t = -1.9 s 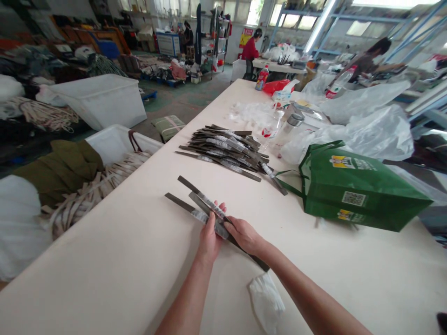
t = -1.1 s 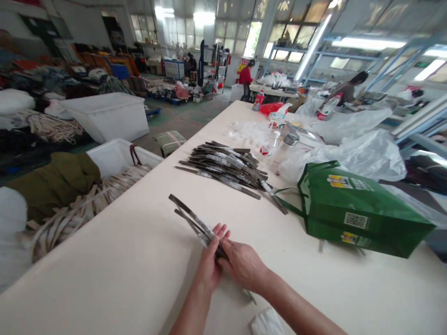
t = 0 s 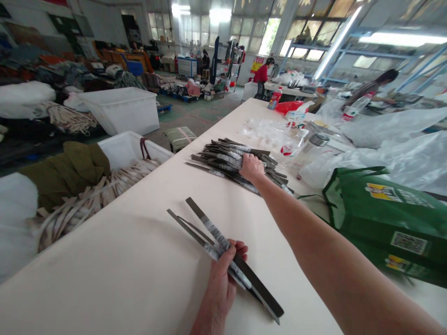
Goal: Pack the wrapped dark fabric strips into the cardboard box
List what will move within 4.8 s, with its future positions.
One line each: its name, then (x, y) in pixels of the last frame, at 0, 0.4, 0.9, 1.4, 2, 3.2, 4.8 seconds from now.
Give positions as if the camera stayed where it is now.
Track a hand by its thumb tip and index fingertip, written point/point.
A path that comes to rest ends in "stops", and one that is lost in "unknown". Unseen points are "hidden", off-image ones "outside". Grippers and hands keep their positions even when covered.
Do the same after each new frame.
bundle of wrapped dark fabric strips: (225, 255) (226, 254) (230, 243) (236, 244) (230, 270) (236, 258) (328, 280)
left hand: (233, 246)/(232, 244) (239, 247)/(233, 240) (239, 248)/(234, 234) (236, 246)/(231, 229) unknown
right hand: (241, 170)/(244, 160) (254, 196)/(256, 184) (246, 261)/(236, 223) (228, 211)/(237, 212) (229, 273)/(233, 253) (237, 244)/(238, 227) outside/(324, 251)

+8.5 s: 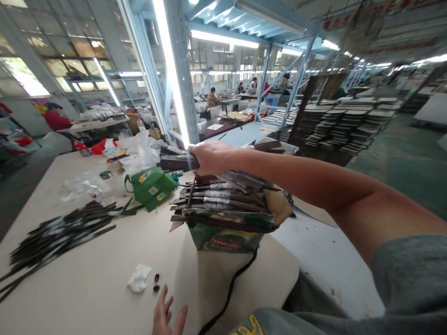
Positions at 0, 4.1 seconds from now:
bundle of wrapped dark fabric strips: (196, 162) (207, 191)
left hand: (180, 300)/(166, 287) (150, 333)/(140, 315)

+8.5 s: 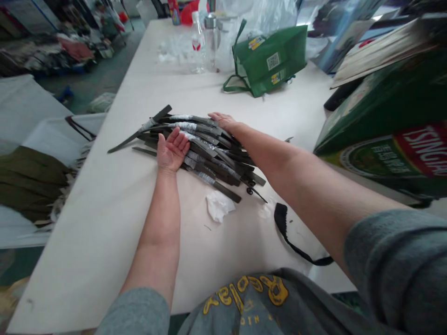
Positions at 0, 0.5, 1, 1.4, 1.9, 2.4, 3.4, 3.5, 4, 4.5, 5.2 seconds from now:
bundle of wrapped dark fabric strips: hidden hidden hidden hidden hidden (142, 136) (229, 157) (233, 160) (248, 163) (199, 177) (180, 208)
crumpled white tissue: (219, 206) (214, 197) (263, 181) (304, 169) stops
left hand: (156, 134)/(176, 128) (149, 164)/(160, 158) (129, 179)/(139, 172) (128, 174)/(137, 166) (135, 172)/(143, 164) (140, 170)/(144, 162) (223, 191)/(223, 203) (228, 193)/(230, 208) (236, 214)/(233, 228) (203, 209)/(207, 187) (168, 196)/(174, 186)
right hand: (212, 125)/(207, 115) (206, 230)/(197, 224) (280, 189)/(267, 186) (243, 122)/(235, 119) (179, 125)/(178, 124) (136, 137)/(138, 137) (221, 141)/(217, 145) (225, 148)/(221, 155) (241, 150)/(234, 159) (193, 189)/(200, 192) (182, 216)/(183, 214)

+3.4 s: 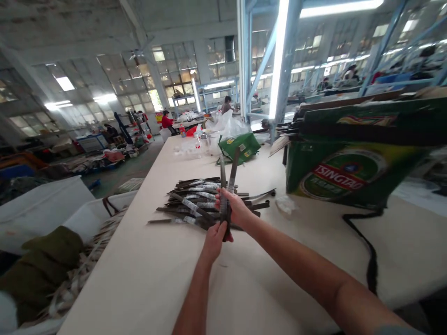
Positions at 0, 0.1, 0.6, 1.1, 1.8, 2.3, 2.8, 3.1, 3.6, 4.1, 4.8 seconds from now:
bundle of wrapped dark fabric strips: (226, 197) (229, 198) (238, 200) (210, 211) (198, 243) (192, 245) (185, 254) (183, 254) (189, 251) (194, 248) (192, 249)
left hand: (227, 220)/(230, 235) (231, 222)/(236, 239) (241, 242)/(243, 259) (216, 231)/(216, 222) (191, 231)/(193, 226) (186, 231)/(190, 234) (171, 237)/(176, 244) (170, 235)/(176, 244) (180, 235)/(182, 239) (186, 232)/(187, 237) (186, 233)/(187, 237)
right hand: (220, 188)/(218, 191) (222, 190)/(222, 196) (231, 190)/(230, 199) (208, 217)/(212, 221) (201, 250)/(201, 252) (203, 246)/(206, 254) (203, 258)/(208, 259) (198, 230)/(207, 232) (198, 204)/(198, 204) (218, 202)/(218, 199) (253, 218)/(251, 215)

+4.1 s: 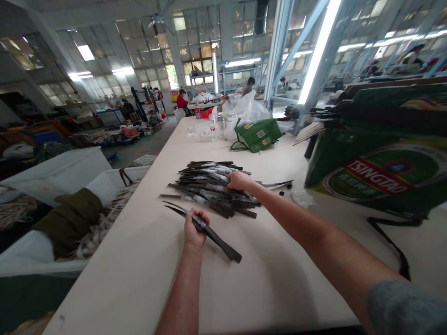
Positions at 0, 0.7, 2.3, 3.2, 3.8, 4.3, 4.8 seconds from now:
bundle of wrapped dark fabric strips: (201, 225) (200, 226) (196, 221) (193, 221) (193, 223) (191, 222) hidden
left hand: (194, 210)/(196, 214) (194, 211)/(196, 215) (186, 208)/(192, 211) (187, 209)/(185, 208) (185, 210)/(184, 209) (183, 210)/(183, 210) unknown
right hand: (229, 187)/(229, 184) (264, 207)/(262, 204) (215, 203)/(215, 198) (212, 200)/(214, 193) (221, 185)/(222, 184) (196, 194)/(195, 192) (210, 191)/(210, 188)

